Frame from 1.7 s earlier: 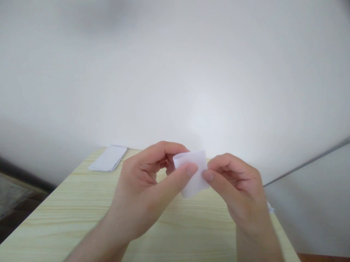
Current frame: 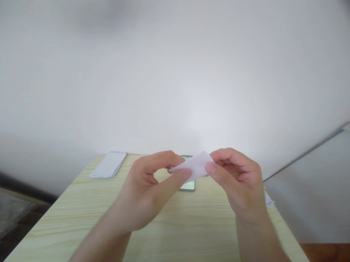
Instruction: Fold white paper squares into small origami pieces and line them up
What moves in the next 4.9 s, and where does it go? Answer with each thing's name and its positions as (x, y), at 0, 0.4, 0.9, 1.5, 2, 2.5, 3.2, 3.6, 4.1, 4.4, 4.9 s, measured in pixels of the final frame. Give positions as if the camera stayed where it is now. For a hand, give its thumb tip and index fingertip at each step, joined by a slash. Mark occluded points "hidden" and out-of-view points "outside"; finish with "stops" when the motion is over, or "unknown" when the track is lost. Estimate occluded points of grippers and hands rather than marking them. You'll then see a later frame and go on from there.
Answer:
folded white paper: (196, 166) (191, 181) (192, 179) (193, 179) (194, 175) (195, 177) (205, 162) (209, 156) (207, 157) stops
left hand: (188, 173)/(189, 179) (189, 169)/(189, 170) (188, 166)/(187, 165) (188, 168)/(188, 164) (186, 162)/(185, 157) (187, 164)/(186, 160) (192, 164)/(192, 169) (191, 169)/(192, 172) (188, 167)/(189, 170) stops
right hand: (207, 166)/(209, 162) (201, 173)/(202, 171) (209, 172)/(214, 167) (208, 169)/(211, 166) (210, 166)/(211, 162) (209, 167)/(210, 168) (209, 160)/(205, 165) (211, 160)/(207, 158) (208, 159)/(204, 160) stops

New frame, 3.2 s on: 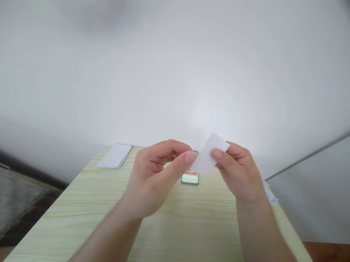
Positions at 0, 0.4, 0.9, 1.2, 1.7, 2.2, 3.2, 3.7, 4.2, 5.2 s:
folded white paper: (210, 154) (214, 149) (212, 149) (212, 149) (211, 150) (206, 148) (201, 143) (196, 151) (196, 149) (197, 159)
left hand: (196, 155)/(197, 160) (195, 160)/(196, 163) (192, 158)/(193, 162) (192, 158)/(194, 160) (191, 159)/(193, 160) (201, 157)/(198, 164) (191, 150)/(186, 162) (185, 145)/(180, 155) (189, 151)/(186, 163) (186, 153)/(190, 154)
right hand: (214, 152)/(209, 158) (216, 152)/(212, 151) (213, 151)/(208, 152) (213, 153)/(209, 152) (211, 154)/(208, 153) (205, 151)/(204, 147) (204, 153)/(207, 160) (199, 162)/(197, 169) (203, 152)/(202, 156) (206, 156)/(201, 153)

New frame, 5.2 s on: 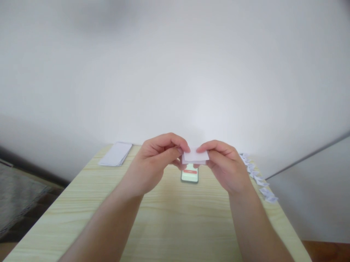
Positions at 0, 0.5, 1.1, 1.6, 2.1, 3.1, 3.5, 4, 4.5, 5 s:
folded white paper: (195, 156) (194, 156) (195, 147) (195, 151) (195, 152) (194, 154) (193, 155) (193, 156) (189, 151) (187, 148)
left hand: (183, 150)/(188, 151) (181, 150)/(187, 151) (190, 153)/(187, 140) (191, 153)/(189, 155) (192, 148)/(191, 146) (190, 148)/(191, 150) (190, 150)/(192, 153) (190, 151)/(190, 154) (184, 143)/(182, 147) (180, 140)/(179, 145)
right hand: (204, 154)/(199, 151) (205, 154)/(197, 153) (200, 153)/(201, 144) (200, 152)/(198, 147) (202, 153)/(202, 146) (199, 154)/(200, 149) (200, 154)/(201, 153) (200, 153)/(201, 153) (194, 153)/(193, 156) (192, 156)/(193, 159)

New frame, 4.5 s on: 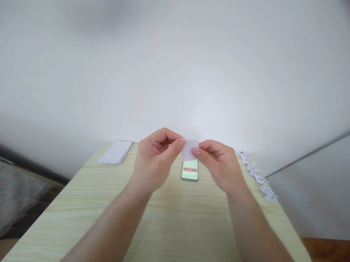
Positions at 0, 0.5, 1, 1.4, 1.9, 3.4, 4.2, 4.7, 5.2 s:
folded white paper: (190, 149) (188, 146) (198, 143) (200, 147) (201, 153) (183, 204) (178, 242) (175, 241) (174, 240)
left hand: (185, 141)/(183, 145) (181, 138)/(180, 143) (188, 146)/(184, 151) (192, 153)/(189, 158) (191, 153)/(196, 145) (175, 206)/(174, 208) (165, 261)/(178, 259) outside/(176, 261) outside/(176, 261)
right hand: (195, 151)/(194, 154) (193, 154)/(194, 157) (211, 139)/(209, 142) (211, 139)/(210, 143) (208, 144)/(208, 149) (190, 224)/(184, 227) (190, 261)/(184, 259) (185, 247)/(183, 246) (184, 242)/(184, 245)

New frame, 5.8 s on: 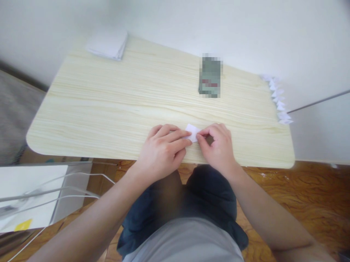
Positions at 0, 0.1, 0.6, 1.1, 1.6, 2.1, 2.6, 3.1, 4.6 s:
folded white paper: (191, 133) (192, 134) (195, 134) (194, 138) (194, 140) (195, 140) (196, 140) stops
left hand: (183, 146)/(193, 145) (184, 147)/(194, 144) (187, 149)/(197, 146) (187, 160)/(198, 152) (189, 163)/(198, 154) (190, 162)/(197, 154) (189, 162)/(197, 156) (189, 156)/(196, 152) (192, 143)/(190, 144)
right hand: (200, 136)/(201, 138) (200, 136)/(201, 138) (202, 137)/(204, 134) (200, 142)/(201, 138) (200, 148)/(200, 138) (203, 146)/(203, 139) (202, 146)/(204, 139) (202, 147)/(204, 141) (199, 148)/(200, 147)

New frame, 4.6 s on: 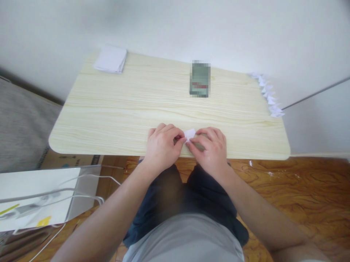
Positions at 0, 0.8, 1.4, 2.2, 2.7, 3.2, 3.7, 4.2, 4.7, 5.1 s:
folded white paper: (189, 135) (187, 135) (188, 135) (195, 99) (200, 100) (200, 100) (198, 100) (195, 94) stops
left hand: (184, 138)/(182, 140) (179, 138)/(182, 133) (179, 138)/(181, 125) (195, 93)/(200, 80) (196, 105)/(197, 97) (196, 103)/(196, 97) (198, 99)/(195, 99) (195, 95)/(190, 94) (196, 94)/(192, 91) (194, 94)/(191, 89)
right hand: (190, 143)/(191, 142) (190, 143)/(191, 142) (190, 142)/(197, 133) (199, 100)/(198, 89) (203, 98)/(202, 88) (202, 98)/(201, 93) (200, 94)/(199, 92) (198, 96)/(200, 97) (198, 94)/(199, 96) (197, 94)/(201, 97)

